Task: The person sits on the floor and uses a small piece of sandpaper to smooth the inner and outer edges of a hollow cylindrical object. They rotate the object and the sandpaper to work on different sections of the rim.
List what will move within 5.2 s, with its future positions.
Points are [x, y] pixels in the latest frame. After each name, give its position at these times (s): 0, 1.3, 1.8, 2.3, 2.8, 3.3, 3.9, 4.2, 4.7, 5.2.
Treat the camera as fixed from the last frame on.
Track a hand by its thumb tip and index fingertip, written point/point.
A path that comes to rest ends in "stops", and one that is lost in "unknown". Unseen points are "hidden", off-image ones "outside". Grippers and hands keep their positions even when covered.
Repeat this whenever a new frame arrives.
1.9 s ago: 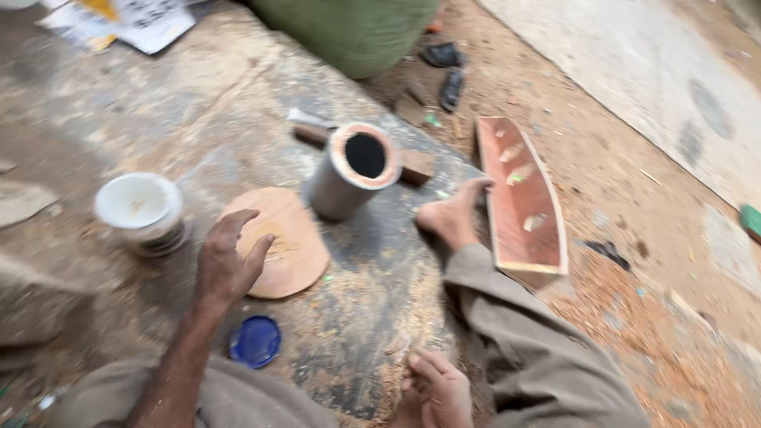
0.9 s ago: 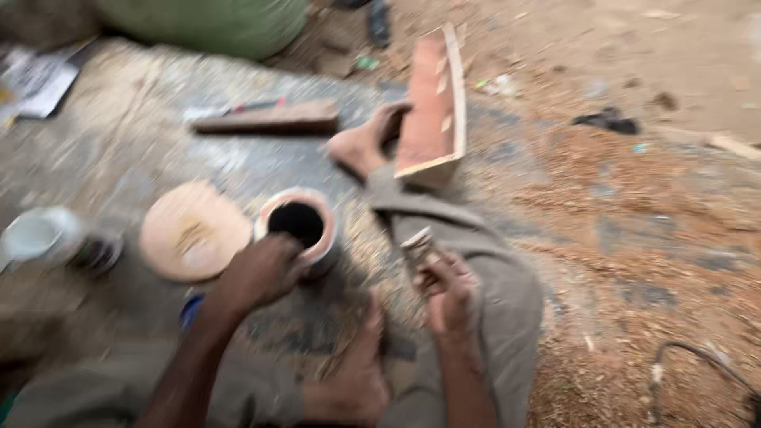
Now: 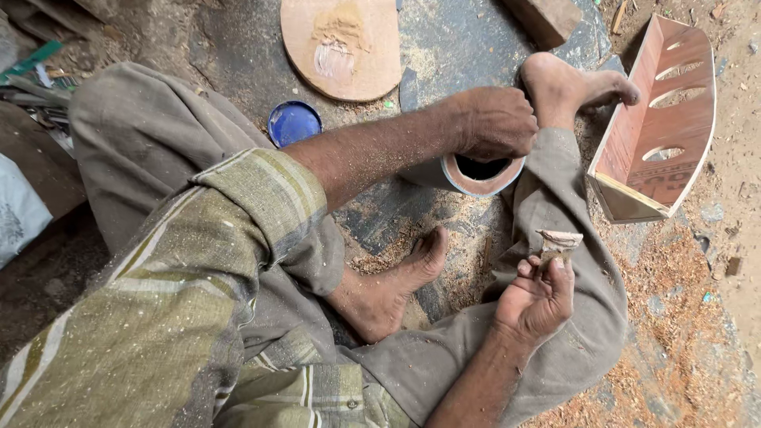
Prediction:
gray pipe with wooden rim: [470, 164] [507, 140] [509, 139] [491, 137] [492, 142] [490, 146] [495, 148] [492, 147] [492, 147] [470, 164]
small folded piece of sandpaper: [558, 245] [553, 227] [580, 203] [532, 168] [537, 156] [515, 203] [538, 175] [563, 172] [512, 208] [530, 184]
left hand: [510, 141]/[491, 137] [515, 148]/[518, 155] [481, 205]/[513, 79] [482, 192]/[500, 91] [482, 195]/[498, 93] [478, 200]/[494, 96] [479, 134]/[508, 83] [474, 140]/[507, 94] [478, 137]/[513, 101] [482, 137]/[508, 130]
right hand: [556, 265]/[561, 256] [557, 245]/[557, 233] [576, 228]/[584, 216] [529, 195]/[537, 180] [552, 171]/[552, 157] [531, 214]/[531, 200] [541, 190]/[551, 179] [565, 182]/[570, 173] [529, 224]/[528, 207] [526, 209]/[536, 198]

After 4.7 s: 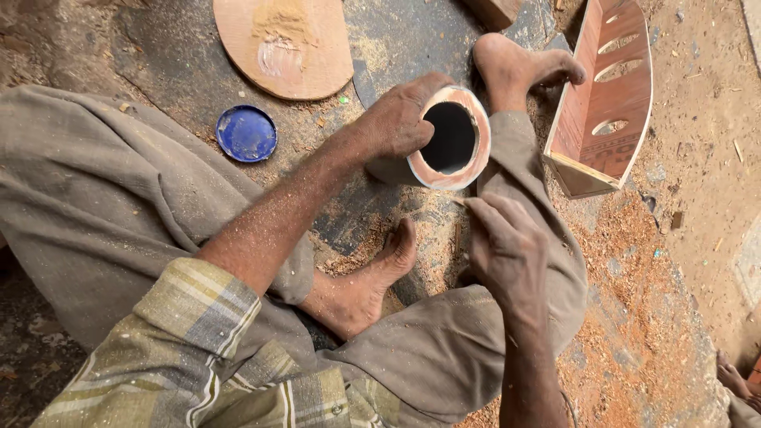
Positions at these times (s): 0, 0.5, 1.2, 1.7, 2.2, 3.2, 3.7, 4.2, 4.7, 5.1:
gray pipe with wooden rim: [433, 140] [414, 158] [412, 159] [402, 169] [413, 169] [415, 164] [407, 169] [412, 159] [411, 173] [406, 169]
small folded piece of sandpaper: [459, 201] [474, 174] [442, 192] [470, 205] [462, 198] [407, 246] [477, 173] [475, 190] [468, 174] [433, 226]
left hand: [420, 129]/[450, 88] [425, 128]/[450, 117] [423, 127]/[447, 113] [432, 138]/[463, 134] [408, 166]/[339, 111] [414, 162]/[380, 108] [399, 151]/[385, 110] [387, 145]/[385, 118] [408, 151]/[385, 118] [403, 149]/[377, 124]
right hand: [478, 215]/[474, 199] [474, 199]/[481, 189] [457, 208]/[452, 194] [490, 228]/[497, 211] [456, 212]/[464, 201] [417, 251]/[416, 239] [479, 195]/[488, 180] [475, 215]/[474, 207] [485, 187]/[485, 172] [439, 245]/[438, 229]

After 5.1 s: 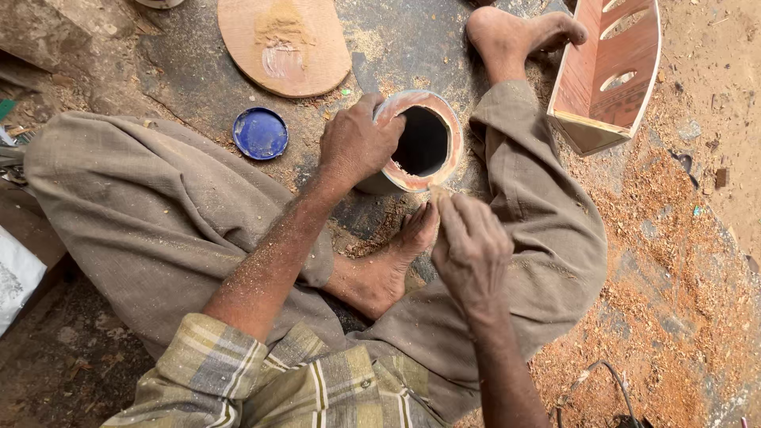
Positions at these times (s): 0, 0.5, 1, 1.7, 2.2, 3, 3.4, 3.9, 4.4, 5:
gray pipe with wooden rim: [411, 144] [420, 146] [419, 144] [418, 149] [419, 142] [393, 132] [411, 141] [428, 147] [450, 153] [470, 156]
small folded piece of sandpaper: [439, 194] [426, 201] [368, 196] [402, 219] [397, 176] [447, 198] [494, 211] [500, 223] [522, 204] [522, 216]
left hand: [406, 124]/[380, 103] [377, 133]/[363, 114] [382, 127]/[367, 113] [378, 176]/[360, 133] [413, 198]/[358, 132] [399, 195]/[353, 135] [403, 207]/[377, 149] [428, 211]/[428, 138] [457, 203]/[401, 124] [474, 202]/[445, 101]
right hand: [446, 211]/[444, 196] [417, 224]/[422, 213] [380, 216]/[375, 201] [402, 241]/[403, 229] [421, 189]/[401, 177] [458, 222]/[456, 212] [504, 236]/[503, 223] [501, 242]/[505, 231] [518, 219]/[523, 210] [514, 229]/[524, 219]

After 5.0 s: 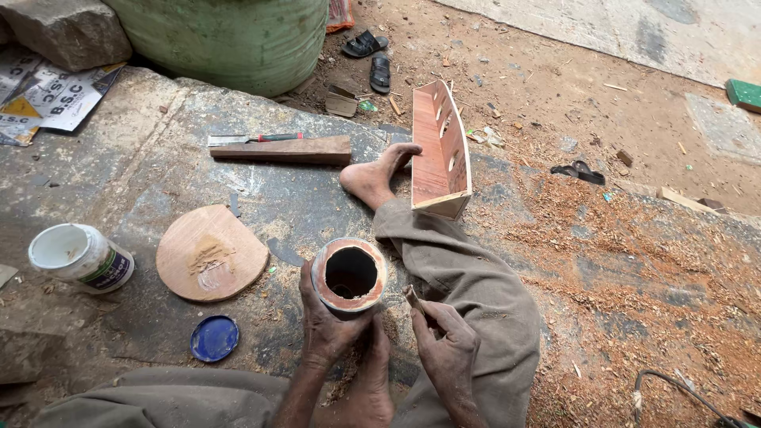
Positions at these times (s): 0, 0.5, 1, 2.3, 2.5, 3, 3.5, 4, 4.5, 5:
small folded piece of sandpaper: [413, 297] [377, 286] [374, 327] [373, 256] [379, 271] [398, 287] [386, 303] [385, 314] [384, 324] [384, 334]
left hand: [379, 308]/[303, 262] [369, 306]/[293, 269] [367, 314]/[290, 281] [371, 322]/[306, 291] [374, 325]/[309, 293] [374, 325]/[311, 293] [375, 326]/[310, 293] [370, 324]/[303, 292] [370, 319]/[306, 289] [372, 320]/[311, 291]
right hand: [413, 311]/[416, 298] [380, 300]/[381, 287] [383, 337]/[381, 326] [385, 256]/[380, 252] [392, 275]/[389, 271] [408, 290]/[407, 287] [386, 315]/[384, 305] [375, 314]/[373, 305] [391, 317]/[389, 315] [393, 341]/[397, 292]

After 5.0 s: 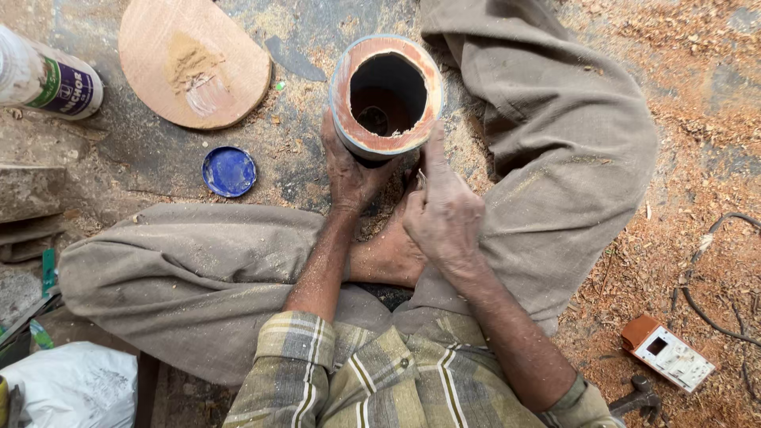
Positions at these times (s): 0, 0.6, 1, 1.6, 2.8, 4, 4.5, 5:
gray pipe with wooden rim: [385, 100] [381, 101] [384, 102] [398, 93] [378, 34] [352, 87] [358, 84] [356, 77]
small folded piece of sandpaper: [421, 178] [399, 119] [380, 66] hidden [475, 125] [459, 108] [416, 134] [378, 118]
left hand: [406, 154]/[330, 110] [404, 156]/[323, 110] [406, 158]/[323, 110] [411, 148]/[333, 101] [398, 140]/[338, 73] [324, 40]/outside [329, 39]/outside [335, 32]/[325, 4]
right hand: [431, 187]/[448, 127] [405, 197]/[406, 150] [403, 64]/[396, 57] [361, 59]/[348, 57] [504, 122]/[505, 110] [475, 123]/[479, 99] [420, 139]/[412, 129] [394, 133]/[384, 119]

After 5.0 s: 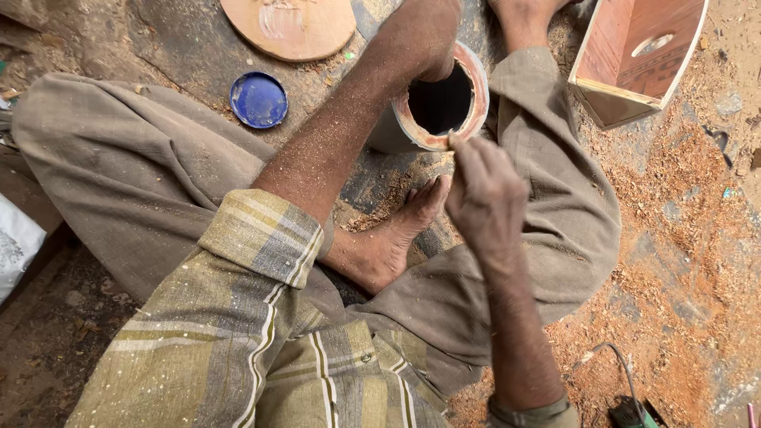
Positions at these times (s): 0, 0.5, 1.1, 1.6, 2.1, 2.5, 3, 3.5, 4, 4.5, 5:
gray pipe with wooden rim: [428, 102] [431, 105] [435, 101] [436, 102] [438, 118] [424, 114] [418, 110] [419, 116] [427, 114] [409, 114] [428, 117]
small folded piece of sandpaper: [453, 139] [493, 99] [483, 97] [499, 100] [531, 126] hidden hidden hidden hidden hidden hidden
left hand: [434, 61]/[439, 38] [432, 61]/[436, 33] [437, 63]/[434, 41] [440, 59]/[441, 39] [456, 86]/[451, 52] [423, 182]/[379, 56] [429, 162]/[419, 58] [441, 182]/[425, 57] [438, 171]/[436, 40] [431, 186]/[367, 87] [414, 171]/[373, 88]
right hand: [459, 157]/[457, 142] [500, 114]/[503, 100] [491, 105]/[490, 99] [514, 88]/[516, 75] [540, 129]/[547, 101] [523, 117]/[480, 78] [495, 108]/[465, 91] [497, 130]/[457, 95] [585, 93]/[544, 67] [477, 159]/[448, 78] [474, 192]/[426, 183]

